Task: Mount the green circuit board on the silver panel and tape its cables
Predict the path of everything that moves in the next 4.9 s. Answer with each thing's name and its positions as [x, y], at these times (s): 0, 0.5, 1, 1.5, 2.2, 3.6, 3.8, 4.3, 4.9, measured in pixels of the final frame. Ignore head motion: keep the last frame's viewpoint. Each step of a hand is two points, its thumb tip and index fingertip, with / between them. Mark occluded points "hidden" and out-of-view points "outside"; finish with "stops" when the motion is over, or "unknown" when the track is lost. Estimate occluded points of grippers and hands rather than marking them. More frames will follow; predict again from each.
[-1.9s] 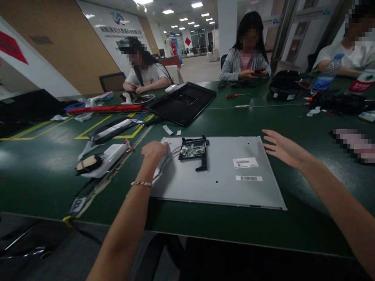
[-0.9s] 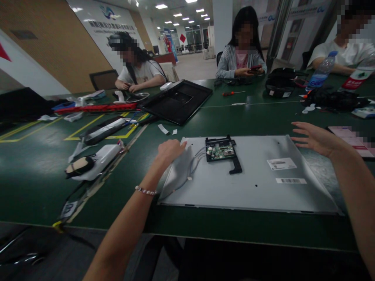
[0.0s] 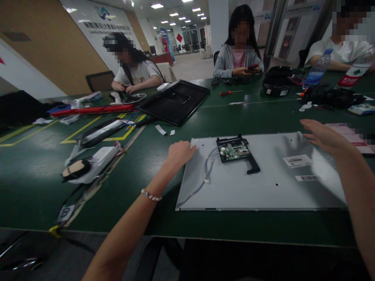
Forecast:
green circuit board in black bracket: [234, 151] [234, 151] [235, 151] [247, 156] [258, 163] [256, 161] [256, 162] [259, 162] [259, 161]
short white tape strip: [172, 132] [172, 132] [172, 132] [172, 132] [172, 132] [200, 125] [227, 130] [239, 135] [255, 142]
left hand: [195, 146]/[188, 151] [207, 143]/[203, 139] [219, 152]/[217, 141] [219, 153]/[217, 142] [218, 151]/[217, 141] [208, 128]/[206, 127] [224, 133]/[223, 134] [253, 147]/[253, 150] [253, 140]/[254, 141]
right hand: [300, 123]/[298, 121] [271, 136]/[273, 122] [244, 161]/[235, 132] [258, 165]/[249, 136] [271, 173]/[261, 143] [265, 149]/[258, 135] [264, 154]/[260, 135] [264, 157]/[260, 136] [265, 154]/[262, 134]

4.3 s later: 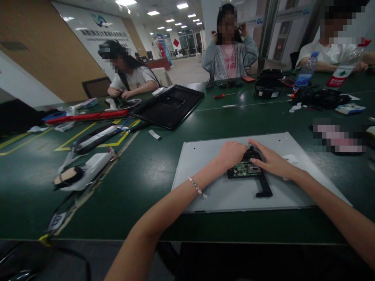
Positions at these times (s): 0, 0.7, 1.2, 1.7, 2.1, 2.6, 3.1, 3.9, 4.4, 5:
short white tape strip: [227, 140] [243, 146] [243, 149] stops
long white tape strip: [154, 134] [154, 134] [151, 133] [156, 135] [192, 142] [217, 163] [209, 170] [209, 173] [207, 172] [214, 179]
gray cable bundle: [211, 176] [211, 176] [211, 176] [211, 176] [211, 176] [211, 176] [207, 182] [214, 178] [217, 176] [112, 181]
left hand: [242, 151]/[242, 153] [241, 144]/[242, 144] [167, 138]/[168, 134] [161, 134]/[161, 137] [192, 147]/[196, 147] [212, 172]/[219, 164] [205, 193]/[209, 176] [211, 193]/[218, 180] [215, 185]/[216, 179] [216, 185]/[214, 171]
right hand: [251, 161]/[247, 140] [252, 157]/[249, 138] [254, 155]/[250, 138] [254, 154]/[250, 138] [241, 157]/[233, 143] [219, 166]/[208, 164] [219, 175]/[214, 176] [222, 195]/[216, 191] [222, 233]/[218, 194] [289, 166]/[284, 147]

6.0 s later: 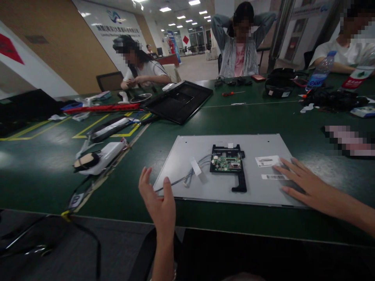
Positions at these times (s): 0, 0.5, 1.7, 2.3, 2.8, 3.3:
silver panel: [233, 167] [209, 164] hidden [180, 159] stops
green circuit board in black bracket: [227, 161] [227, 161] [174, 154] [168, 145] [169, 139] [172, 140]
short white tape strip: [230, 145] [230, 145] [230, 145] hidden hidden [173, 130]
left hand: [167, 180]/[151, 168] [165, 182]/[152, 171] [183, 176]/[182, 158] [179, 156]/[177, 143] [174, 135]/[180, 130] [169, 132]/[175, 129]
right hand: [284, 188]/[276, 168] [247, 186]/[240, 168] unknown

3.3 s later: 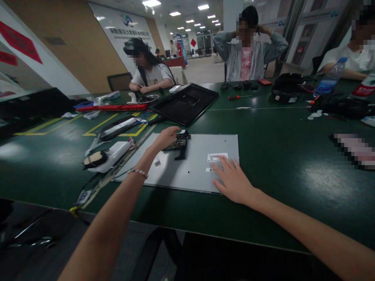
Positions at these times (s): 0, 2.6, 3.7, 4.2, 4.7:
silver panel: [186, 160] [201, 165] [245, 174] [257, 177] [266, 178]
left hand: [175, 134]/[181, 130] [156, 144]/[151, 148] [185, 145]/[181, 149] [195, 148]/[191, 153] [201, 150]/[197, 155]
right hand: [213, 180]/[212, 165] [248, 143]/[245, 133] [306, 143]/[302, 139] [314, 145]/[313, 140] unknown

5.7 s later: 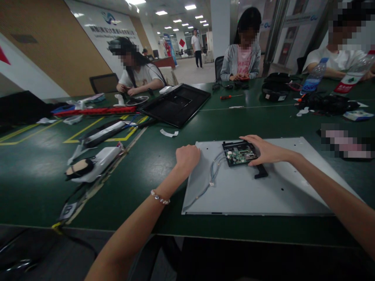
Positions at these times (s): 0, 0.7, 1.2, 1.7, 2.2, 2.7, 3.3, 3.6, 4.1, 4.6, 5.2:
green circuit board in black bracket: [241, 155] [259, 164] [258, 164] [262, 162] [263, 165] [268, 165] [269, 166] [268, 166] [267, 166] [264, 166] [262, 167]
short white tape strip: [176, 133] [176, 133] [177, 133] [178, 132] [209, 129] [260, 146] [262, 147] [262, 147] [261, 147] [257, 150] [257, 150]
left hand: [198, 150]/[194, 154] [198, 150]/[194, 155] [178, 136]/[175, 133] [175, 133]/[176, 136] [204, 131]/[206, 132] [253, 147]/[255, 148] [257, 149]/[256, 151] [257, 149]/[256, 152] [254, 150]/[259, 150] [239, 140]/[245, 138] [173, 138]/[172, 136]
right hand: [251, 165]/[241, 134] [268, 178]/[262, 144] [268, 169]/[266, 144] [268, 168]/[265, 145] [265, 173]/[263, 146] [265, 175]/[264, 145] [265, 175]/[263, 145] [265, 175]/[263, 145] [265, 176]/[264, 145] [265, 175]/[264, 145] [269, 166]/[267, 144]

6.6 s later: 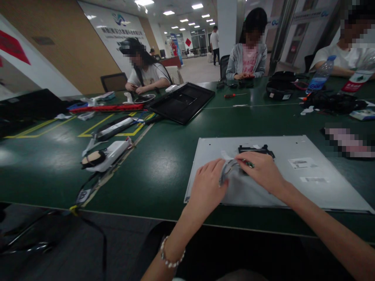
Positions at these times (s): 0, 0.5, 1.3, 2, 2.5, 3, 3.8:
silver panel: [268, 171] [268, 171] [268, 171] [268, 171] [268, 171] [233, 166] [203, 159]
long white tape strip: [226, 157] [227, 166] [223, 166] [226, 169] stops
gray cable bundle: [226, 169] [231, 163] [233, 164] [224, 171] stops
left hand: [226, 178]/[227, 163] [225, 182]/[229, 167] [228, 176]/[230, 174] [210, 166]/[205, 152] [186, 150]/[193, 147] [164, 145]/[166, 142] [155, 149]/[144, 143]
right hand: [239, 163]/[233, 162] [239, 177]/[231, 178] [237, 220]/[230, 188] [339, 152]/[328, 146] [351, 146]/[333, 142] [295, 164]/[291, 147] [240, 176]/[236, 159]

